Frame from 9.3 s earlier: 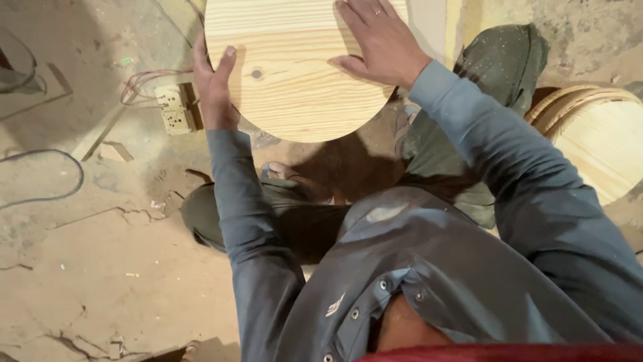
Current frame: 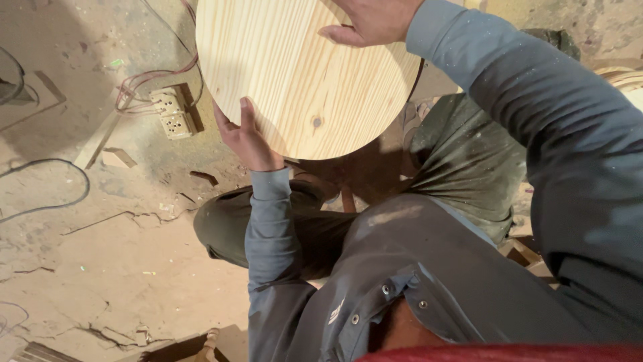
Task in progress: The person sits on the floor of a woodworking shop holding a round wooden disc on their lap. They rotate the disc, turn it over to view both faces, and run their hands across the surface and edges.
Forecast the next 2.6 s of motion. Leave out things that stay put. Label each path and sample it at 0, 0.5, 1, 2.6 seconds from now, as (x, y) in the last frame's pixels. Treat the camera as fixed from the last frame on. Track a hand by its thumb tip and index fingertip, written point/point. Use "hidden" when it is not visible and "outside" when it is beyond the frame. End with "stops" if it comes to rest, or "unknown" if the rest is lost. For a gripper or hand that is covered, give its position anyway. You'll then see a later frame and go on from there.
round pine wood disc: (308, 52) (310, 48) (308, 55) (301, 38)
left hand: (244, 101)/(217, 88) (249, 102)/(223, 90) (248, 111)/(221, 99) (217, 69)/(193, 39)

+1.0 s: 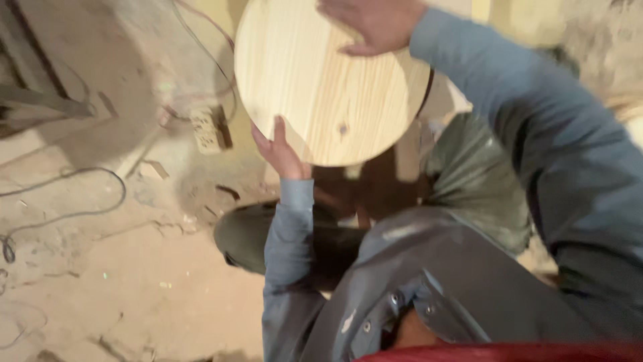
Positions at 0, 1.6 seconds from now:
round pine wood disc: (333, 69) (328, 53)
left hand: (276, 117)/(253, 108) (253, 79)/(235, 54)
right hand: (344, 51)/(326, 3) (338, 52)/outside

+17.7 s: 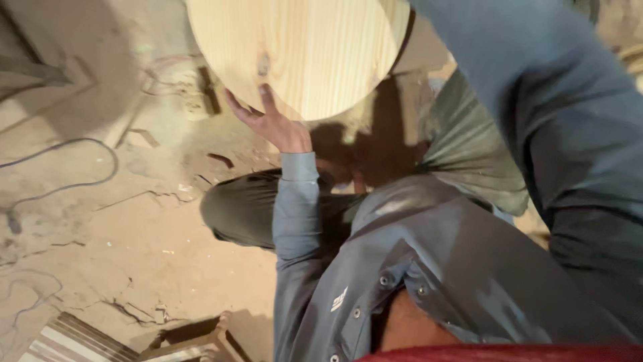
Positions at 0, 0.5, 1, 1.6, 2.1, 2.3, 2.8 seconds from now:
round pine wood disc: (298, 25) (330, 81) (444, 135) (445, 149) (392, 157) (382, 160) (376, 150)
left hand: (265, 89)/(228, 89) (339, 200)/(285, 175) (375, 193)/(351, 160) (393, 216)/(354, 168) (317, 195)/(325, 166) (301, 195)/(308, 166) (293, 179)/(298, 155)

